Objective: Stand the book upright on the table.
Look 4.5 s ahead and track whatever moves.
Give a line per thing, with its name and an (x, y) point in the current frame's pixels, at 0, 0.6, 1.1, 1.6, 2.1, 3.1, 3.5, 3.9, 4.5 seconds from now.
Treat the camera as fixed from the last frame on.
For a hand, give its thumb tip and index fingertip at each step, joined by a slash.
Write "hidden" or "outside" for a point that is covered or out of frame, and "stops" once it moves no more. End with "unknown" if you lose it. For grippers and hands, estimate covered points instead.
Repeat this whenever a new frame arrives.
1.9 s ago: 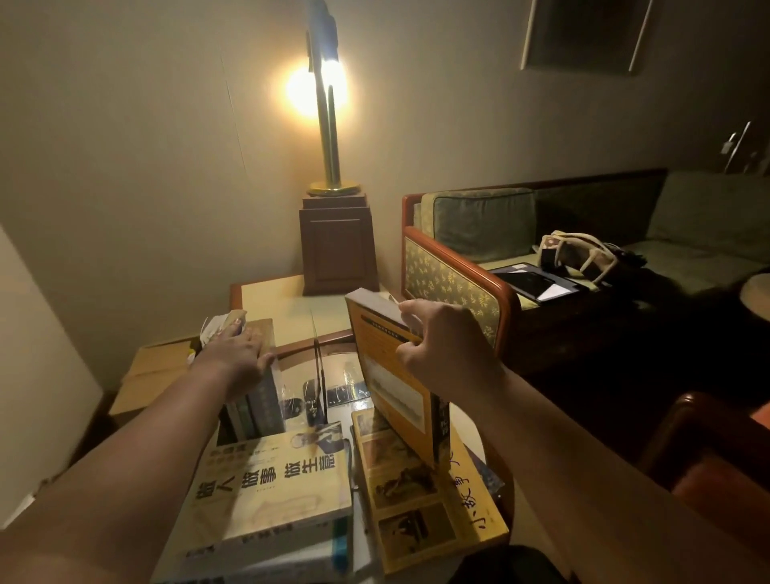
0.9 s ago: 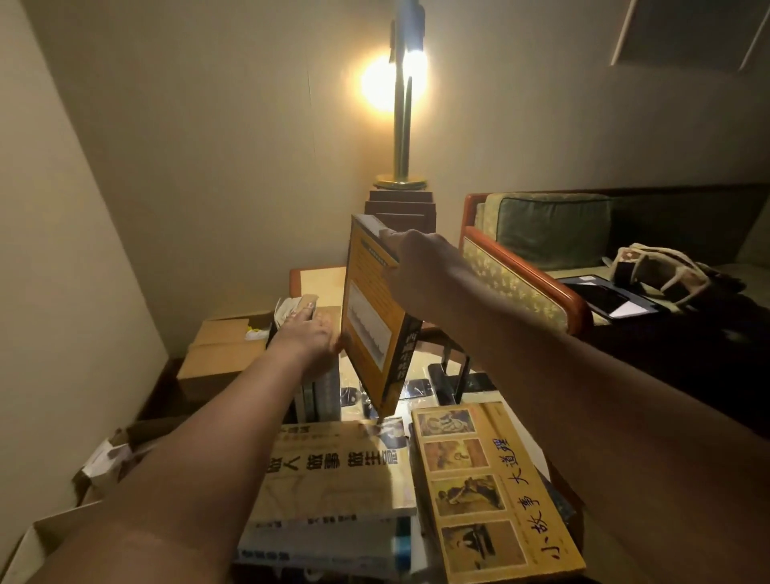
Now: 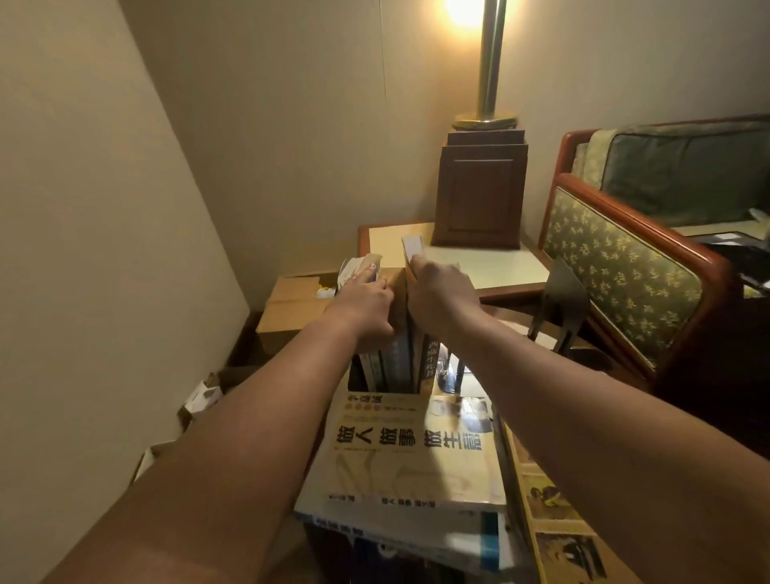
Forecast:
orange book with dark spine: (421, 331) (403, 315) (404, 321) (401, 316) (408, 342) (411, 334) (410, 335) (410, 341) (410, 341)
cream book with black Chinese title: (415, 448) (415, 448) (415, 448) (415, 448) (415, 448) (415, 448) (406, 444) (430, 424) (401, 391)
left hand: (397, 324)/(392, 290) (378, 324)/(376, 302) (387, 326)/(392, 296) (412, 250)/(395, 230) (437, 285)/(414, 244) (420, 320)/(400, 246) stops
right hand: (416, 282)/(413, 267) (405, 310)/(401, 301) (415, 308)/(394, 323) (414, 316)/(401, 323) (417, 315)/(414, 315) (395, 446)/(395, 411) (431, 506)/(415, 447) (371, 503)/(329, 451) (421, 387)/(412, 372)

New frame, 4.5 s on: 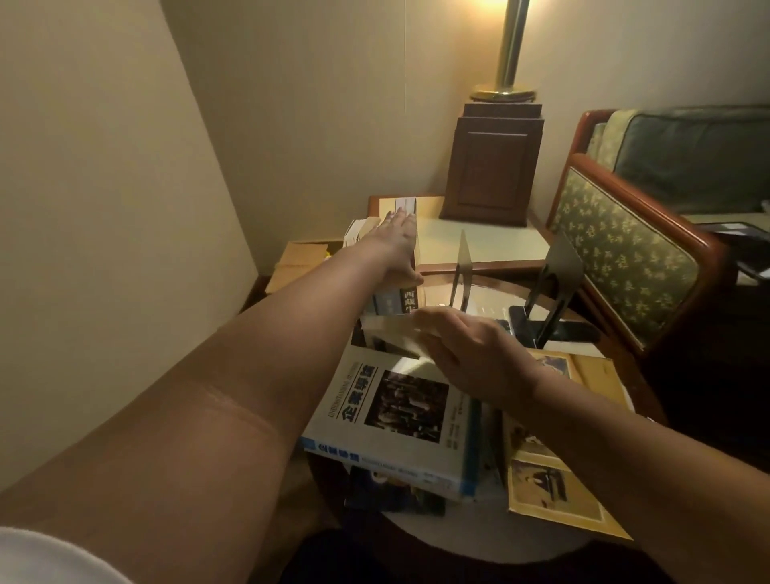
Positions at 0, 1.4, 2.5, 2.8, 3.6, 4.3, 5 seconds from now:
cream book with black Chinese title: (403, 334) (445, 265) (426, 265) (426, 268) (432, 271) (435, 293) (439, 301)
yellow book with four cover pictures: (565, 440) (565, 440) (565, 440) (565, 440) (565, 440) (565, 440) (607, 450)
left hand: (421, 278)/(411, 210) (423, 278)/(414, 208) (448, 275)/(422, 216) (441, 271)/(447, 233) (440, 285)/(424, 244) (432, 283)/(416, 251) (434, 283)/(418, 255)
right hand: (421, 329)/(414, 315) (444, 234)/(457, 202) (431, 289)/(422, 295) (428, 288)/(425, 287) (429, 288)/(425, 286) (455, 364)/(451, 341) (538, 390)/(560, 370)

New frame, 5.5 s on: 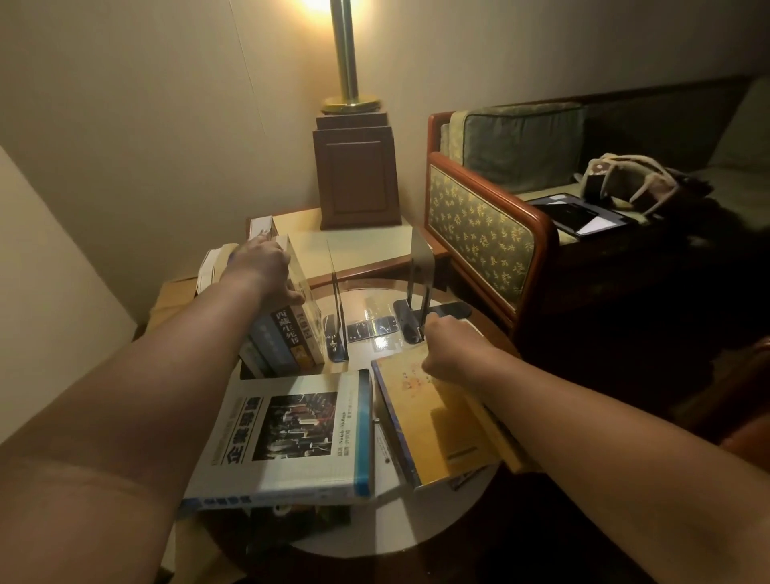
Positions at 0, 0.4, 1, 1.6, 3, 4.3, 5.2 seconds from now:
yellow book with four cover pictures: (493, 415) (505, 342) (397, 337) (380, 310) (296, 293) (303, 282) (304, 273)
left hand: (304, 300)/(284, 272) (303, 300)/(285, 279) (307, 297)/(287, 271) (305, 298)/(285, 268) (294, 286)/(283, 265) (325, 270)/(300, 234) (303, 248)/(289, 221)
right hand: (430, 361)/(426, 333) (471, 287)/(462, 232) (412, 282)/(428, 249) (373, 252)/(345, 220) (280, 275)/(294, 245) (317, 295)/(306, 301) (310, 292)/(302, 298)

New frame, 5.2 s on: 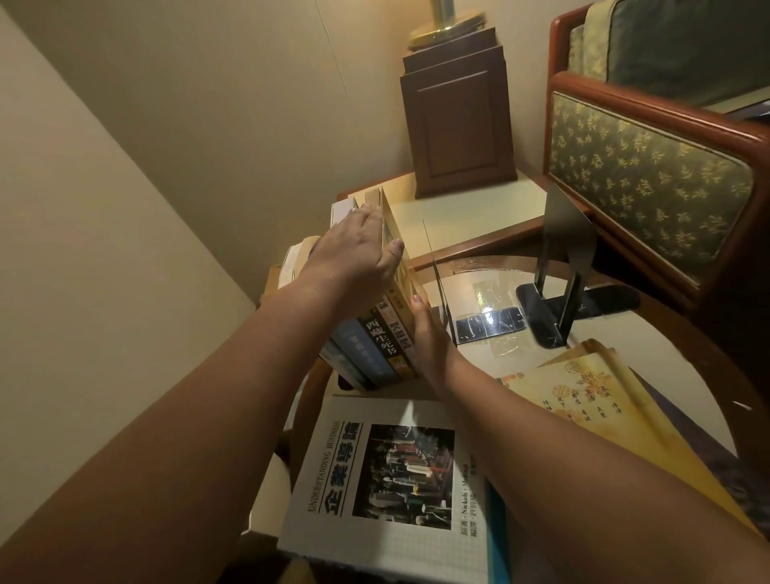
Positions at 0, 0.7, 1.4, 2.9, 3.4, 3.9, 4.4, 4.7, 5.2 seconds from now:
yellow book with four cover pictures: (401, 283) (397, 316) (399, 335) (378, 314) stops
white book with blue stripe: (397, 482) (397, 482) (417, 487) (448, 386) (504, 376) (513, 371) (448, 327) (446, 332) (424, 309)
left hand: (398, 237)/(377, 202) (385, 241)/(370, 210) (386, 246)/(370, 215) (368, 242)/(356, 213) (372, 240)/(358, 210) (372, 242)/(357, 212) (368, 245)/(358, 212) stops
right hand: (410, 288)/(400, 291) (399, 360)/(402, 345) (457, 506)/(440, 424) (427, 308)/(444, 251) (502, 321)/(501, 253) (515, 312)/(484, 205) (441, 251)/(386, 162) (436, 258)/(382, 176) (394, 260)/(384, 208)

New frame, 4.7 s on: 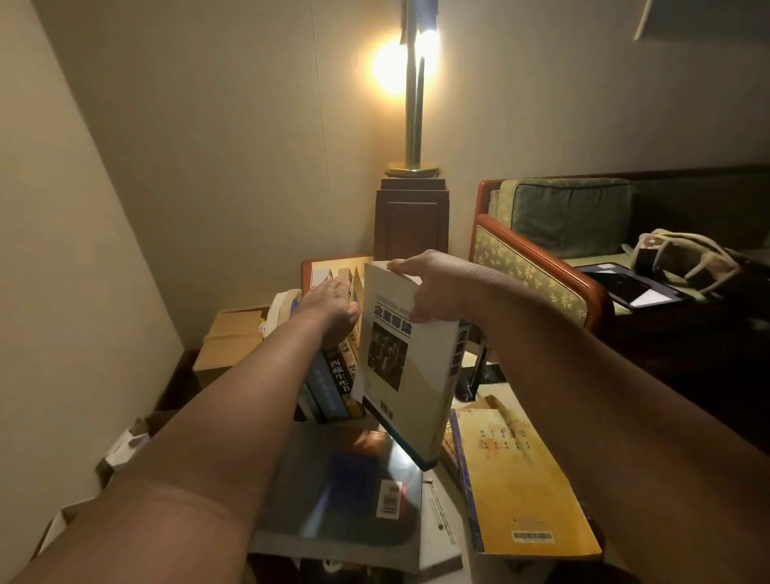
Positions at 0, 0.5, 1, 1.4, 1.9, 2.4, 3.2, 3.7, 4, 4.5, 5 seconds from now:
white book with blue stripe: (409, 359) (390, 348) (373, 343) (370, 342) (374, 342) (370, 345) (365, 344) (371, 359) stops
left hand: (353, 303)/(346, 279) (352, 303)/(345, 281) (349, 298)/(345, 283) (352, 297)/(348, 289) (360, 294)/(354, 287) (352, 289)/(350, 299) (373, 307)/(350, 280) (371, 323)/(350, 278) (380, 310)/(354, 278) (387, 310)/(363, 278) (385, 297)/(359, 277)
right hand: (411, 311)/(384, 259) (377, 312)/(374, 278) (358, 382)/(371, 327) (370, 396)/(377, 377) (377, 395)/(377, 373) (365, 398)/(381, 365) (372, 414)/(385, 360) (408, 350)/(390, 364) (404, 349)/(377, 366) (404, 343)/(385, 355) (395, 341)/(386, 369)

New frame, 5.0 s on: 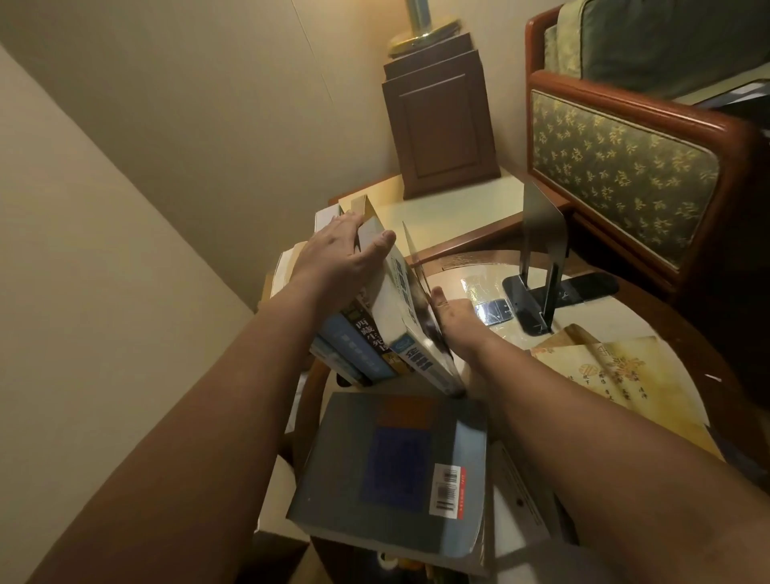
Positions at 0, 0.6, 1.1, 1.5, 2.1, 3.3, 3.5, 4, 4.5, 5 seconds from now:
white book with blue stripe: (407, 315) (403, 306) (410, 292) (406, 282) (406, 287) (408, 289) (410, 289) (417, 302) (415, 311) (409, 317)
left hand: (391, 233)/(361, 211) (392, 226)/(353, 212) (397, 237)/(353, 212) (385, 214)/(369, 250) (404, 244)/(359, 208) (404, 241)/(364, 207) (404, 241)/(365, 206) (402, 240)/(395, 208) (398, 246)/(386, 214) (390, 250)/(381, 219)
right hand: (429, 280)/(429, 313) (412, 374)/(428, 327) (414, 358)/(423, 327) (422, 336)/(429, 326) (411, 350)/(426, 318) (423, 393)/(437, 335) (427, 386)/(426, 341) (424, 395)/(423, 342) (414, 572)/(382, 462) (404, 487)/(410, 459)

